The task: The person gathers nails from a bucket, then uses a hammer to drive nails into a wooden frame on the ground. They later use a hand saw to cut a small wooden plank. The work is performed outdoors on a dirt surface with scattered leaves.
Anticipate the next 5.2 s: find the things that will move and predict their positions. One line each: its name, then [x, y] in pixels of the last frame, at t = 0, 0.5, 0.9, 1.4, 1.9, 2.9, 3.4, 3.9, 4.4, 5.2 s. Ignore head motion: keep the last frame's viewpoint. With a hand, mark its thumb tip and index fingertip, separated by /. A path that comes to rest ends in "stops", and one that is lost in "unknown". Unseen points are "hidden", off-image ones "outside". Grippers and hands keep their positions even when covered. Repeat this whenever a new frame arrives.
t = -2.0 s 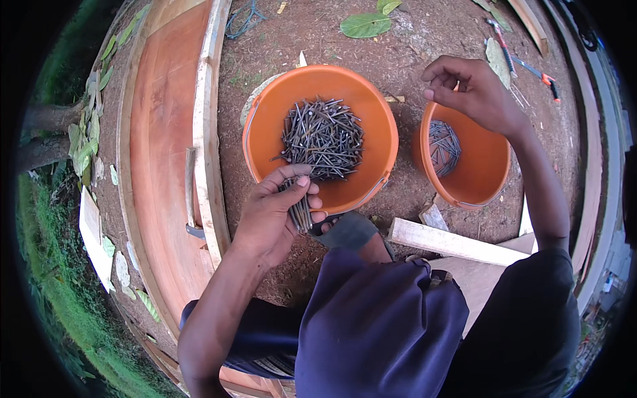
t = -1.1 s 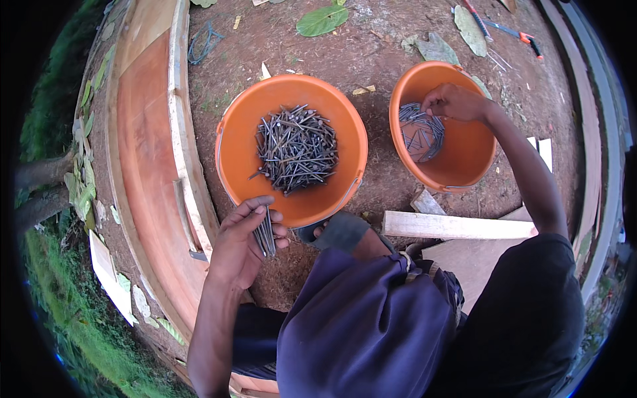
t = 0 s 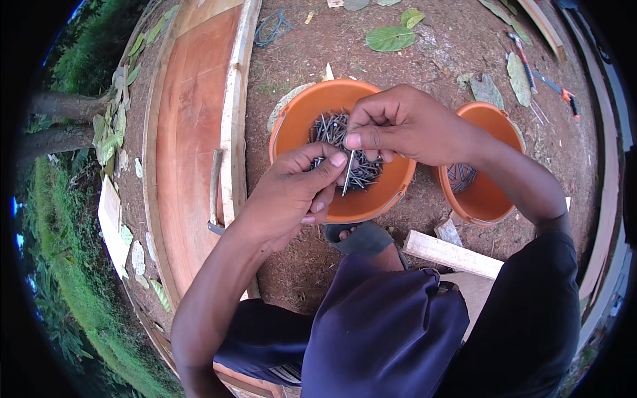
bunch of steel nails: [317, 167] [237, 220] [231, 271] [262, 276] [263, 276] [261, 276] [262, 278] [266, 275] [267, 274] [238, 254]
left hand: [340, 158]/[349, 171] [255, 210]/[267, 210] [248, 266]/[246, 266] [273, 266]/[279, 246] [271, 265]/[278, 249] [268, 263]/[275, 249] [268, 263]/[275, 251] [272, 262]/[279, 249] [273, 262]/[280, 250] [253, 247]/[261, 248]
right hand: [346, 142]/[361, 153] [240, 204]/[268, 201] [328, 171]/[339, 158] [377, 145]/[378, 141] [374, 154]/[380, 150] [358, 138]/[347, 126] [365, 152]/[366, 145] [372, 170]/[361, 164] [370, 168]/[369, 163] [261, 210]/[269, 211]

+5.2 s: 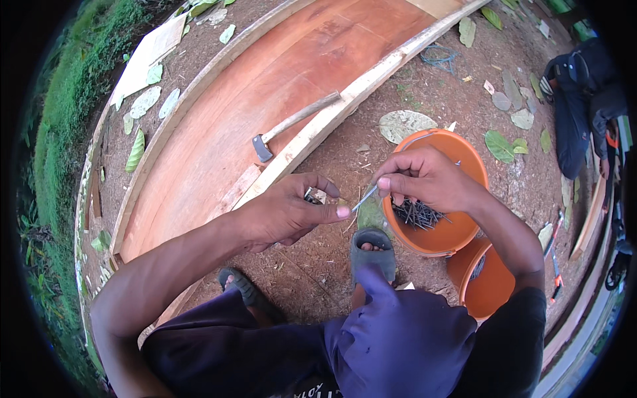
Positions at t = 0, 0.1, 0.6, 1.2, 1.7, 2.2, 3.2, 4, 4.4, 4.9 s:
bunch of steel nails: [314, 197] [290, 206] [156, 301] [165, 284] [163, 266] [175, 331] [186, 254] [181, 260] [178, 266] [171, 277]
wooden-handled hatchet hammer: [292, 121] [292, 121] [291, 126] [200, 216] [158, 241] [144, 283] [166, 210] [294, 153] [271, 178] [255, 190]
left hand: [346, 207]/[335, 210] [324, 219]/[315, 227] [164, 296]/[169, 302] [163, 278]/[170, 280] [163, 269]/[167, 267] [167, 324]/[169, 322] [186, 255]/[190, 255] [183, 256]/[186, 260] [180, 262]/[183, 266] [174, 272]/[178, 275]
right hand: [378, 185]/[372, 188] [320, 196]/[323, 198] [311, 120]/[312, 111] [198, 214]/[214, 206] [149, 239]/[148, 226] [140, 280]/[142, 269] [166, 210]/[182, 208] [299, 145]/[320, 157] [280, 172]/[300, 184] [264, 186]/[286, 196]

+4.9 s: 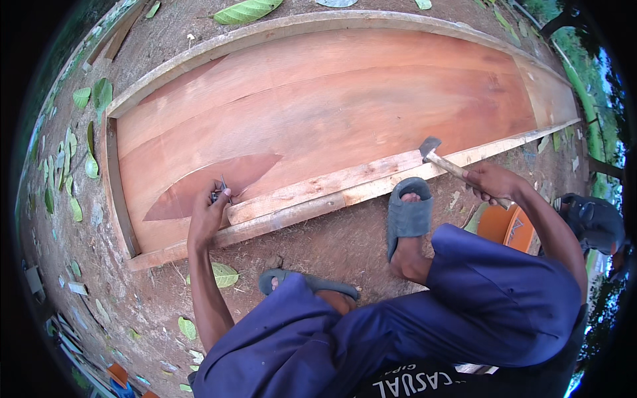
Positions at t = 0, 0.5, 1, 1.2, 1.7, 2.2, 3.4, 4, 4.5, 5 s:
bunch of steel nails: [217, 194] [220, 194] [227, 192] [229, 191] [232, 190] [227, 193] [218, 198] [211, 195] [213, 190] [193, 203]
wooden-handled hatchet hammer: [454, 169] [423, 134] [385, 163] [377, 179] [377, 183] [373, 184] [417, 117] [411, 118] stops
short wooden plank: [326, 184] [326, 184] [326, 184] [326, 184] [326, 184] [326, 184] [326, 184] [331, 182] [334, 179] [345, 109]
left hand: [228, 189]/[229, 196] [230, 189]/[231, 196] [236, 188]/[235, 196] [240, 186]/[239, 195] [242, 185]/[243, 192] [237, 188]/[239, 195] [222, 190]/[212, 177] [214, 187]/[201, 175] [217, 185]/[204, 174] [196, 193]/[184, 188]
right hand: [466, 174]/[474, 192] [450, 151]/[461, 158] [419, 183]/[427, 181] [411, 194]/[416, 193] [408, 199]/[416, 192] [405, 202]/[413, 195] [428, 141]/[433, 134] [378, 182]/[373, 158] [378, 182]/[372, 159] [405, 134]/[401, 131]

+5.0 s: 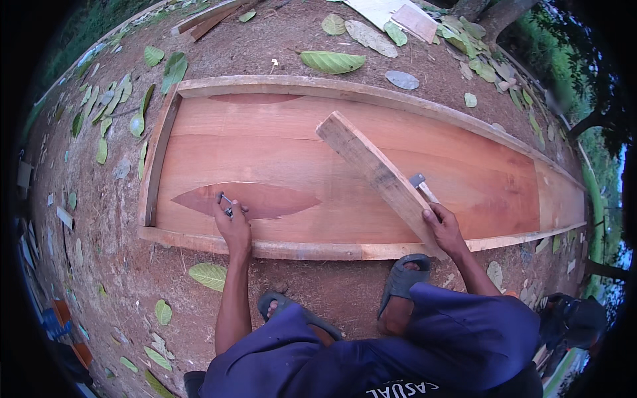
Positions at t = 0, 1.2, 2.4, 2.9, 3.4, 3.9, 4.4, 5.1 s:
bunch of steel nails: [229, 208] [231, 206] [235, 211] [237, 212] [249, 211] [233, 209] [180, 261] outside
wooden-handled hatchet hammer: [426, 191] [426, 191] [426, 191] [426, 191] [426, 191] [433, 198] [331, 150] [183, 234]
short wooden plank: [383, 179] [522, 231] [500, 173] [502, 180] [339, 336] stops
left hand: [236, 202]/[225, 192] [238, 203]/[234, 193] [242, 206]/[239, 195] [244, 208]/[239, 196] [258, 202]/[252, 194] [241, 197]/[244, 198] [180, 252]/[188, 257] outside
right hand: [426, 213]/[423, 210] [510, 250]/[507, 257] [481, 202]/[491, 199] [485, 211]/[489, 209] [455, 218]/[460, 207] [447, 217]/[449, 200] [363, 159]/[372, 166] [189, 236]/[210, 229]

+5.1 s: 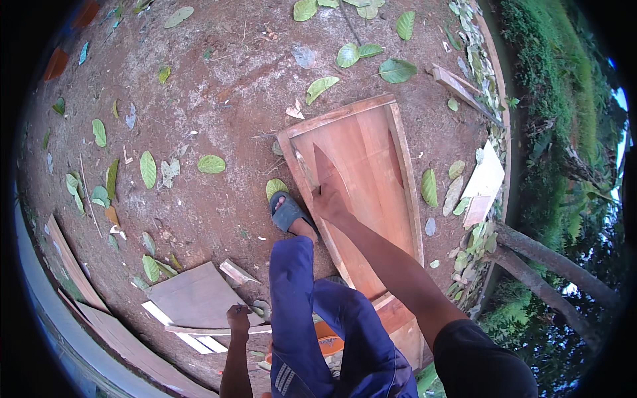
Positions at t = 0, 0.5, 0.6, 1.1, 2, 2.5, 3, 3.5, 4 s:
bunch of steel nails: [243, 310] [266, 314] [266, 311] [269, 284] [277, 152] [277, 147] [279, 142] [281, 137] [280, 136]
wooden-handled hatchet hammer: [317, 189] [316, 142] [316, 142] [314, 138] [313, 113] [272, 120] [248, 137] [225, 147] [218, 143]
left hand: [245, 306]/[247, 307] [268, 309]/[272, 311] [268, 306]/[272, 307] [272, 279]/[275, 281] [276, 144]/[281, 145] [272, 140]/[276, 139] [277, 138]/[279, 138] [278, 133]/[281, 132] [278, 132]/[281, 132]
right hand: [316, 190]/[323, 194] [325, 158]/[333, 154] [324, 159]/[331, 154] [330, 154]/[337, 149] [331, 110]/[345, 107] [286, 116]/[300, 111] [254, 130]/[265, 115] [234, 139]/[245, 123] [234, 142]/[248, 123]

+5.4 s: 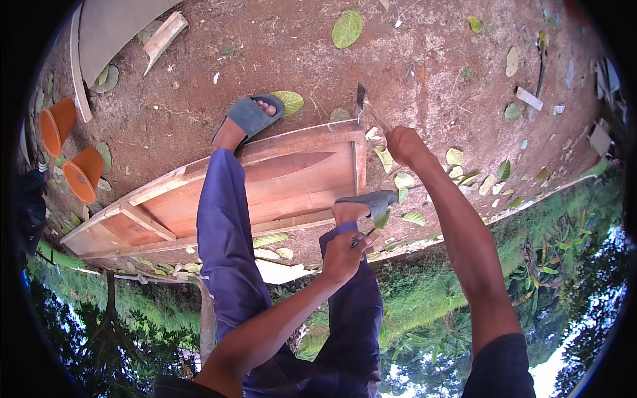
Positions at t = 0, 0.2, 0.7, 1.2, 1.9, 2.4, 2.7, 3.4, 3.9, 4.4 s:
bunch of steel nails: [357, 241] [360, 238] [360, 231] [352, 229] [349, 221] [344, 218] [336, 218] [349, 205] [328, 319] [287, 384]
wooden-handled hatchet hammer: [376, 115] [416, 15] [435, 16] [405, 64] [373, 115] [368, 128] [427, 85] [370, 160] [373, 301] [370, 377]
left hand: [370, 239]/[365, 241] [369, 236]/[364, 237] [368, 228]/[363, 229] [364, 227]/[358, 230] [359, 223]/[352, 228] [355, 217]/[347, 221] [348, 218]/[340, 223] [365, 205]/[353, 212] [352, 333]/[330, 312] outside/[277, 368]
right hand: [384, 116]/[394, 124] [411, 43]/[414, 65] [407, 38]/[411, 61] [431, 37]/[429, 55] [386, 126]/[398, 139] [381, 135]/[391, 144] [396, 126]/[403, 133] [371, 192]/[376, 202] [321, 331]/[316, 336] outside

